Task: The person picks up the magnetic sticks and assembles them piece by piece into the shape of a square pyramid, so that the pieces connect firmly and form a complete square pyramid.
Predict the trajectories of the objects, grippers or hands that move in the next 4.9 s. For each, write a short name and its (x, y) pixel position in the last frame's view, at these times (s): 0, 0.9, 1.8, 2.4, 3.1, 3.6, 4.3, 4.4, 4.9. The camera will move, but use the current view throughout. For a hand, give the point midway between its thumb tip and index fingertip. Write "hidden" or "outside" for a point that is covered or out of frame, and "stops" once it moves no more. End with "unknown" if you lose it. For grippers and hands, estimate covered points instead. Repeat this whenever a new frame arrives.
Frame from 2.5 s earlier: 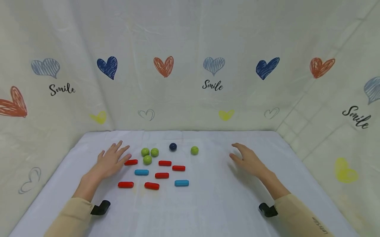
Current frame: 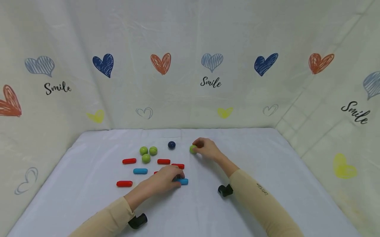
light blue magnetic stick: (182, 182) (180, 162) (183, 156) stops
green magnetic ball: (153, 151) (153, 151) (153, 151) (153, 151) hidden hidden (155, 150) (156, 151) (162, 151)
left hand: (188, 183) (187, 164) (189, 157) (188, 156) (175, 146) (165, 147) (162, 150) (163, 151) (170, 151)
right hand: (198, 147) (200, 153) stops

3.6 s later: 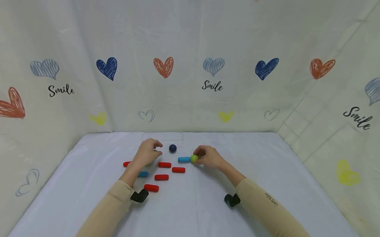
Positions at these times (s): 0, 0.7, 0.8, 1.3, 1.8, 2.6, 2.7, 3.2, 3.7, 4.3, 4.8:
green magnetic ball: (194, 159) (195, 158) (195, 158) (195, 158) (195, 158) (195, 158) (195, 158) (195, 158) (197, 158) (202, 162) (202, 163)
light blue magnetic stick: (184, 159) (185, 159) (185, 159) (185, 158) (185, 159) (185, 158) (185, 158) (185, 158) (187, 158) (192, 159) (192, 159)
green magnetic ball: hidden (156, 152) (156, 153) (163, 153) (169, 156) (174, 157) (175, 157) (175, 157) (177, 158) (183, 156) (183, 156)
left hand: (166, 150) (163, 153) (164, 153) (171, 153) (176, 155) (182, 156) (182, 156) (181, 156) (180, 157) (183, 162) (186, 166)

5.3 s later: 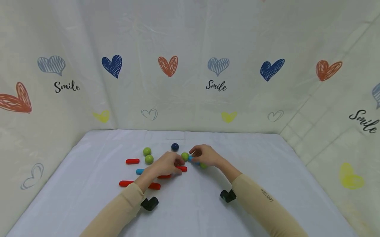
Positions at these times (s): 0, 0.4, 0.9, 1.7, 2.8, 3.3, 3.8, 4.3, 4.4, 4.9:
green magnetic ball: (204, 164) (206, 166) (208, 171) (203, 175) stops
light blue magnetic stick: (194, 160) (198, 162) (201, 163) (200, 166) stops
green magnetic ball: (185, 157) (189, 156) (195, 155) (197, 157) stops
red magnetic stick: (181, 169) (181, 168) (182, 163) (185, 158) (187, 157) stops
left hand: (188, 169) (188, 169) (190, 164) (192, 159) (189, 156) (179, 154) (163, 151) (157, 156) (157, 157) (157, 159)
right hand: (195, 157) (198, 156) (201, 156) (202, 159) stops

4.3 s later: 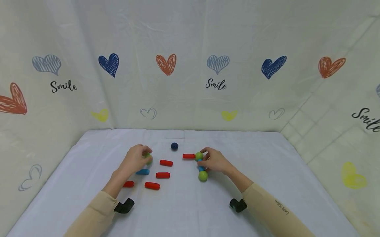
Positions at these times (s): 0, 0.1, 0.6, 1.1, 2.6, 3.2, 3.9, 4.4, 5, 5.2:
green magnetic ball: (199, 156) (199, 156) (199, 156) (199, 156) (199, 156) (199, 157) (201, 157) (203, 157) (205, 159) (206, 161)
red magnetic stick: (189, 156) (189, 156) (190, 156) (189, 156) (189, 157) (189, 157) (191, 156) (193, 156) (196, 156) (197, 156)
green magnetic ball: (148, 159) (148, 159) (149, 159) (151, 159) (176, 157) (179, 157) (181, 156) (182, 155) (186, 152) (189, 152)
left hand: (156, 156) (156, 157) (156, 159) (159, 159) (183, 156) (187, 158) (182, 155) (175, 161) stops

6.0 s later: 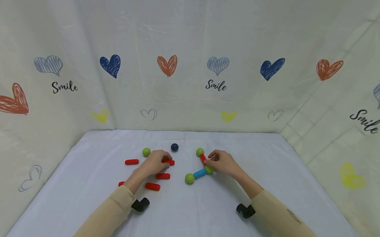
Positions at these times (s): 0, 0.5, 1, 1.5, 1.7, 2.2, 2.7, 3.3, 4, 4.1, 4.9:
red magnetic stick: (169, 162) (175, 160) (185, 159) (191, 157) stops
left hand: (176, 162) (181, 161) (191, 160) (197, 159) (198, 158) (196, 157) (185, 153) (167, 147) (156, 147) (155, 148) (157, 151)

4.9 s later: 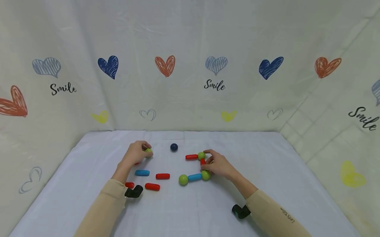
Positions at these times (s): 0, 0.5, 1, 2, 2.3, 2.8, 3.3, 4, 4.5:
green magnetic ball: (148, 151) (153, 155) (160, 156) (173, 159) (177, 158) (181, 157) stops
left hand: (156, 151) (160, 153) (167, 155) (180, 158) (183, 158) (189, 158) (189, 158) (178, 165) (173, 175)

